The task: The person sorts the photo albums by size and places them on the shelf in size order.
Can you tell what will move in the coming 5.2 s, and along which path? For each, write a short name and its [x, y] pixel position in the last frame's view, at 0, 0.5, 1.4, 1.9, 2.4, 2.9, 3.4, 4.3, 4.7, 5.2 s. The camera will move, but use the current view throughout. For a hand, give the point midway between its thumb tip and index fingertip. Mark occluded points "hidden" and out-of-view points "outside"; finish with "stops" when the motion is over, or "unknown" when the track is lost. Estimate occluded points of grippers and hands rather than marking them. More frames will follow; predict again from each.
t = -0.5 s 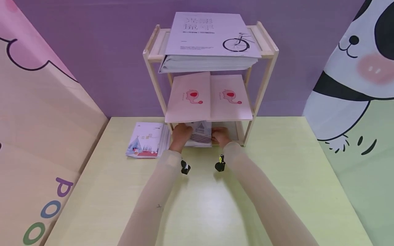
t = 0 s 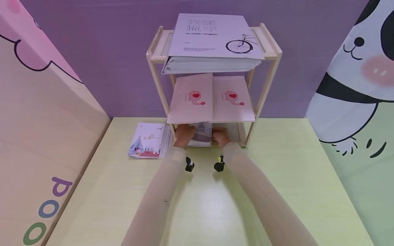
left hand: [186, 129] [186, 130] [186, 127] [184, 128] [182, 128] [183, 128] [184, 129] [186, 134] [185, 140] [175, 146]
right hand: [206, 133] [206, 133] [205, 134] [203, 134] [204, 133] [204, 134] [203, 134] [206, 137] [208, 143] [205, 146]

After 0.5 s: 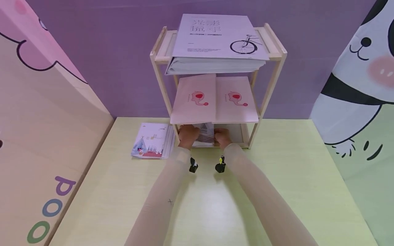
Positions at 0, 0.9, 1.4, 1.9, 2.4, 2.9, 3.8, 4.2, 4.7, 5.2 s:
left hand: [189, 130] [188, 128] [186, 128] [185, 128] [186, 129] [187, 130] [189, 135] [188, 140] [178, 146] [170, 147]
right hand: [208, 134] [208, 135] [206, 134] [206, 134] [206, 134] [206, 135] [209, 138] [210, 144] [207, 146] [201, 153]

